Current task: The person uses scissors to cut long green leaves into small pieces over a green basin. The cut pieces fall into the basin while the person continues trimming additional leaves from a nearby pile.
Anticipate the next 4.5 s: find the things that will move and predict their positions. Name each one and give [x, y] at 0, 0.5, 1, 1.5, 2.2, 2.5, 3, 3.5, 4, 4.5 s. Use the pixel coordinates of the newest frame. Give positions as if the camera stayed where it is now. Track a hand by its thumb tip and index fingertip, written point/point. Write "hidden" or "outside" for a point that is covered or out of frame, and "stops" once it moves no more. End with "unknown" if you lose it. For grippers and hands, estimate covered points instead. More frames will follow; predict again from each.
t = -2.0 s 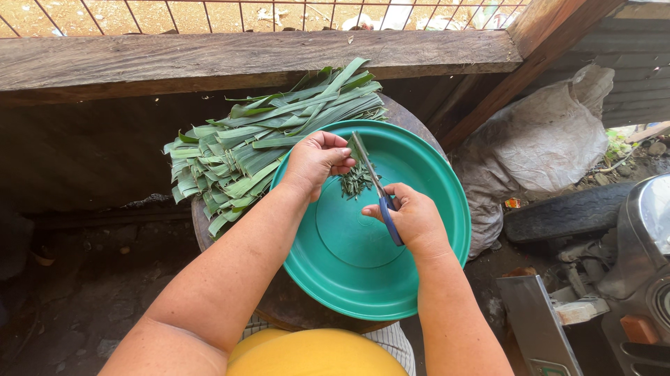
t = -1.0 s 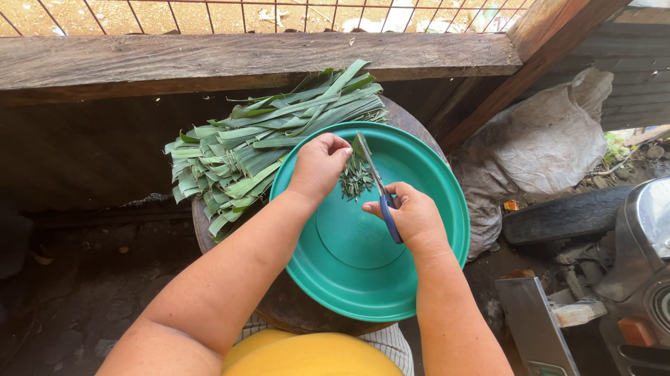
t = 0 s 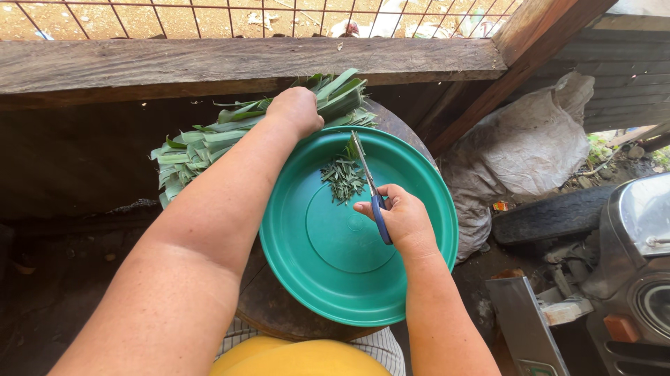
bunch of long green leaves: [314, 111] [294, 119] [295, 167] [287, 174] [282, 176] stops
long dark green leaf strip: hidden hidden hidden [309, 225] [319, 211] stops
left hand: [319, 123]/[311, 116] [313, 137]/[311, 122] [315, 148]/[319, 147] [335, 171]/[340, 152] [342, 167]/[344, 164] stops
right hand: [353, 207]/[372, 201] [356, 206]/[374, 200] [356, 205]/[374, 200] [363, 196]/[376, 200] [359, 202]/[375, 192] stops

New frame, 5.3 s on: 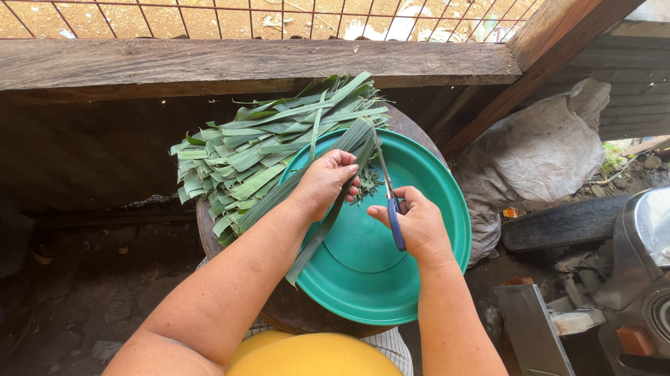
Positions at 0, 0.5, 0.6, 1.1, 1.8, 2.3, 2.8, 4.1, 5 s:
blue-handled scissors: [389, 191] [389, 191] [390, 191] [384, 193] [383, 196] [383, 196] [382, 196] stops
right hand: [368, 211]/[388, 200] [369, 210]/[387, 198] [371, 211]/[391, 199] [365, 214]/[383, 203] [364, 219]/[383, 204] [364, 218]/[381, 204] [363, 218]/[381, 203] [361, 223]/[382, 205] [359, 227]/[381, 206]

